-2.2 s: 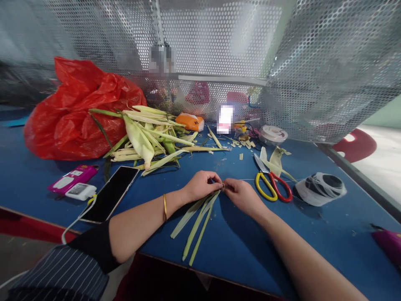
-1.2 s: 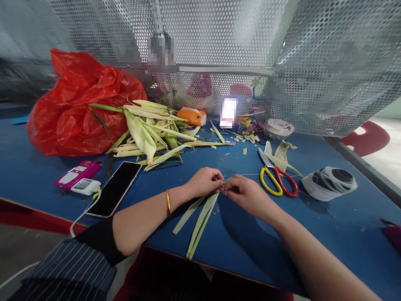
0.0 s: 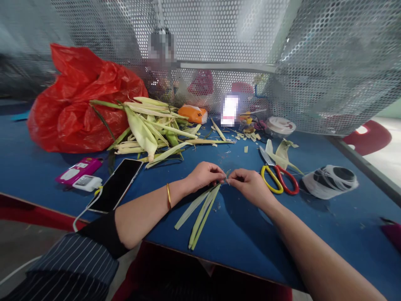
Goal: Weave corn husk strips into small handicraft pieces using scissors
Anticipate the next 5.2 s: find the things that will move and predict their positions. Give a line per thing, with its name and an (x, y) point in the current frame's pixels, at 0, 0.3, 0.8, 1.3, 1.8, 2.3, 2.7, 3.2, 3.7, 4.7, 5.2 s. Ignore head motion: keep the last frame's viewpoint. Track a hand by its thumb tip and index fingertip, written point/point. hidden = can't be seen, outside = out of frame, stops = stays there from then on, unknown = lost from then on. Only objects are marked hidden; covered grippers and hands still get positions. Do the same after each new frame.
bundle of corn husk strips: (204, 206) (204, 204) (203, 204) (201, 204) (203, 202) (206, 199) (206, 195) (204, 200) (203, 202) stops
left hand: (227, 177)/(226, 179) (226, 179)/(225, 178) (218, 178)/(223, 179) (224, 174)/(221, 176) (224, 174)/(223, 176) (221, 176)/(220, 180) (222, 173)/(221, 176) (226, 172)/(222, 169) (228, 174)/(224, 175) (226, 174)/(223, 176) (226, 181)/(226, 179)
right hand: (227, 180)/(229, 185) (227, 182)/(227, 185) (230, 181)/(221, 176) (229, 178)/(221, 175) (229, 175)/(228, 178) (235, 170)/(235, 174) (234, 171)/(234, 174) (232, 176)/(234, 179) (229, 169)/(232, 174) (226, 172)/(229, 177) (225, 172)/(228, 177)

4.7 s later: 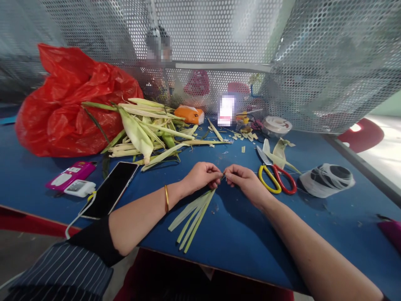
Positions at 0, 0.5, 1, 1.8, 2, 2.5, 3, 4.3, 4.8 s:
right hand: (224, 174)/(227, 179) (223, 173)/(225, 178) (228, 179)/(222, 175) (225, 179)/(223, 183) (236, 165)/(233, 166) (226, 178)/(220, 168) (226, 176)/(218, 169) (236, 164)/(236, 165) (235, 165)/(237, 168)

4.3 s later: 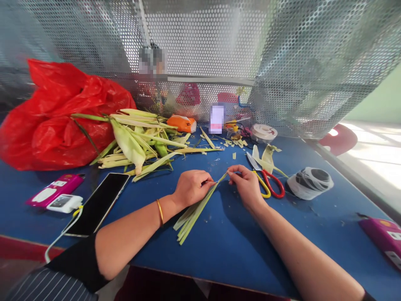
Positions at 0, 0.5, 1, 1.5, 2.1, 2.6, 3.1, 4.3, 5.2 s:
bundle of corn husk strips: (197, 209) (197, 211) (196, 210) (195, 210) (195, 213) (190, 203) (191, 203) (186, 192) (185, 188)
scissors with red and yellow handles: (263, 175) (263, 175) (263, 175) (263, 175) (263, 175) (263, 175) (263, 175) hidden (230, 191)
left hand: (214, 182)/(212, 187) (217, 186)/(214, 190) (217, 185)/(215, 189) (218, 185)/(215, 190) (219, 183)/(212, 177) (215, 180)/(213, 180) (216, 177)/(210, 180) (204, 164)/(199, 167) (192, 161)/(194, 159)
right hand: (227, 172)/(228, 173) (226, 173)/(228, 175) (225, 176)/(224, 178) (220, 175)/(224, 179) (212, 181)/(215, 185) (216, 179)/(216, 182) (212, 192)/(206, 193) unknown

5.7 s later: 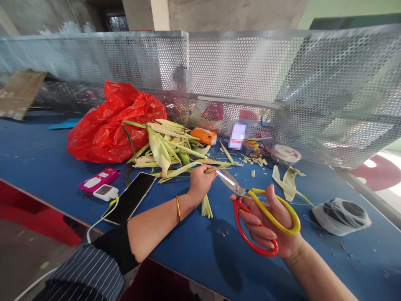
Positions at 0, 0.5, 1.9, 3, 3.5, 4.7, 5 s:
bundle of corn husk strips: (206, 196) (206, 198) (213, 210) (219, 209) (219, 203) (234, 216) (234, 205)
scissors with red and yellow handles: (252, 205) (251, 204) (264, 193) (259, 194) stops
left hand: (216, 172)/(217, 171) (217, 173)/(218, 173) (239, 188)/(228, 191) (228, 182)/(232, 185) (227, 176)/(229, 175) (223, 171)/(238, 181) (218, 168)/(229, 172)
right hand: (266, 184)/(241, 202) (257, 187)/(234, 199) (255, 192)/(257, 193) (276, 174)/(280, 164) (218, 193)/(221, 198) (230, 200)/(227, 205) (234, 198)/(228, 192)

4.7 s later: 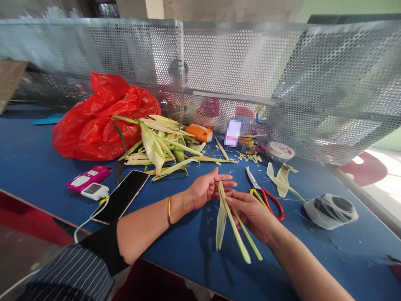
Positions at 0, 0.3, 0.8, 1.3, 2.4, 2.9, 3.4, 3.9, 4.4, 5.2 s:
bundle of corn husk strips: (228, 213) (228, 202) (218, 194) (218, 195) (233, 220) (223, 200) (216, 189) (216, 189) (217, 214) (222, 183)
left hand: (218, 168)/(232, 179) (212, 165)/(224, 170) (209, 161)/(218, 161) (207, 159)/(221, 159) (246, 221)/(250, 229) (231, 188)/(239, 194) (223, 176)/(232, 171) (222, 174)/(230, 173) (250, 215)/(248, 223) (222, 172)/(230, 171)
right hand: (224, 198)/(221, 202) (228, 195)/(223, 190) (226, 199)/(228, 197) (225, 197)/(225, 196) (246, 183)/(242, 180) (237, 191)/(236, 192) (222, 203)/(224, 203) (210, 221)/(219, 231) (231, 192)/(230, 196) (227, 200)/(234, 210)

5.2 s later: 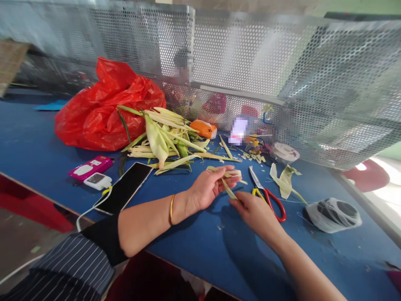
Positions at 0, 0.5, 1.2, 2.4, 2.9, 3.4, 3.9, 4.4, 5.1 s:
bundle of corn husk strips: (226, 181) (229, 209) (221, 190) (226, 191) (230, 186) (230, 185) (234, 186) (237, 202) (233, 189)
left hand: (227, 170)/(235, 169) (259, 223)/(256, 230) (229, 176)/(236, 177) (234, 182)/(239, 185) (230, 176)/(237, 183) (230, 175)/(238, 183) (236, 178)/(236, 188) (254, 204)/(247, 218) (237, 186)/(236, 194)
right hand: (231, 198)/(236, 208) (231, 195)/(233, 203) (229, 203)/(225, 204) (239, 190)/(239, 195) (247, 183)/(241, 186) (234, 185)/(238, 201) (254, 190)/(240, 187) (239, 186)/(240, 199) (254, 189)/(244, 187)

